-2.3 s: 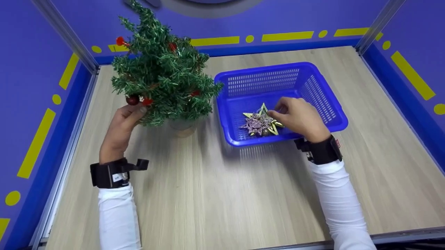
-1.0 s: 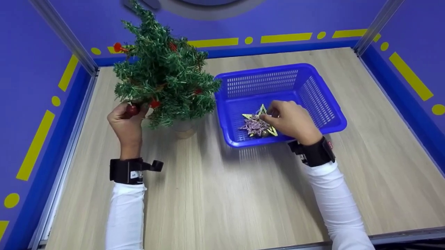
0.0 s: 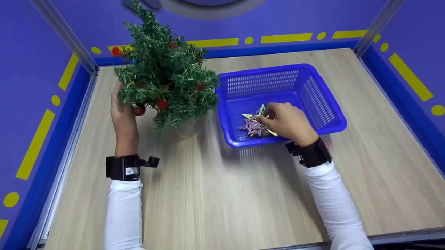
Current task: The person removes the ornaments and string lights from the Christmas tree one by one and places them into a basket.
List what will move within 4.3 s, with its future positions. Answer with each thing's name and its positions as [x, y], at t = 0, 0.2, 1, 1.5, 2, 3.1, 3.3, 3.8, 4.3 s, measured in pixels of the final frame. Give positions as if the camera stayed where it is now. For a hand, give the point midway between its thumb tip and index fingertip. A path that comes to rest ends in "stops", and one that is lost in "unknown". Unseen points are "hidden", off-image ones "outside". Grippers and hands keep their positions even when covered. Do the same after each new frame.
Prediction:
shiny red ball ornament: [139, 110] [139, 110] [139, 110] [139, 110] [139, 110] [162, 116] [160, 117] [152, 103] [199, 105]
left hand: [129, 91] [134, 89] [136, 97] [137, 110] [134, 108] [131, 113] stops
right hand: [262, 121] [262, 122] [260, 123] [260, 124] [238, 122] [164, 120] [160, 120] [153, 105] [200, 110]

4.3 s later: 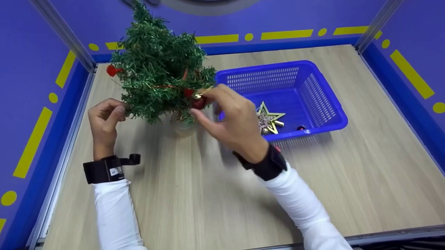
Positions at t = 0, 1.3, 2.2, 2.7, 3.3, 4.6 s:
shiny red ball ornament: [198, 102] [270, 118] [236, 124] stops
pink glitter star ornament: [264, 122] [264, 122] [251, 120] stops
left hand: [128, 110] [127, 109] [128, 88] [138, 99] [138, 105] [132, 102]
right hand: [200, 107] [269, 125] [269, 121] stops

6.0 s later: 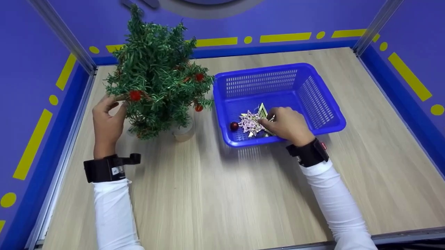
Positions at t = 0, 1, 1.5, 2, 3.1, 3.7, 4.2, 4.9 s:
left hand: [130, 102] [135, 115] [137, 119] [137, 118] [134, 109] [119, 96] [133, 99] [129, 114]

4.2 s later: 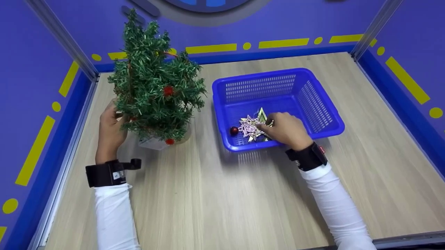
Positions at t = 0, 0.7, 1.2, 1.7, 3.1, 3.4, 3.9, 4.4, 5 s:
red string lights with clear battery box: [153, 143] [153, 143] [153, 143] [153, 143] [168, 146] [172, 146] [188, 127] [200, 117] [198, 121]
left hand: [134, 105] [130, 120] [130, 116] [131, 114] [136, 120] [136, 120] [132, 118] [121, 109] [117, 103]
right hand: [264, 129] [264, 128] [264, 129] [262, 120] [172, 150] [175, 152] [196, 132] [207, 118] [210, 120]

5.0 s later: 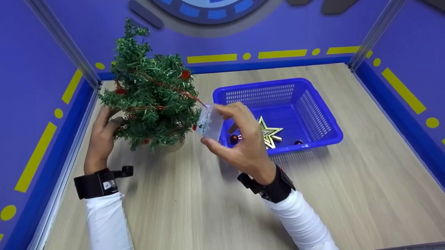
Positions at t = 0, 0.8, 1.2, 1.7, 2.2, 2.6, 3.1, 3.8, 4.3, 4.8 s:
small green Christmas tree: [151, 96] [151, 96] [151, 96] [150, 96] [149, 96] [145, 97] [145, 97] [142, 99] stops
red string lights with clear battery box: [210, 122] [212, 122] [213, 122] [217, 121] [220, 121] [224, 117] stops
left hand: [120, 110] [128, 118] [129, 119] [132, 127] [119, 124] [121, 126] [122, 119] [121, 124] [120, 117] [122, 117]
right hand: [212, 127] [215, 124] [216, 124] [219, 123] [222, 122] stops

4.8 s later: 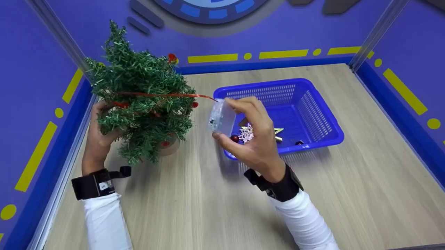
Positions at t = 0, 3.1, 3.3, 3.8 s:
red string lights with clear battery box: [222, 117] [238, 109] [241, 113] hidden
right hand: [225, 120] [241, 115] [245, 117] unknown

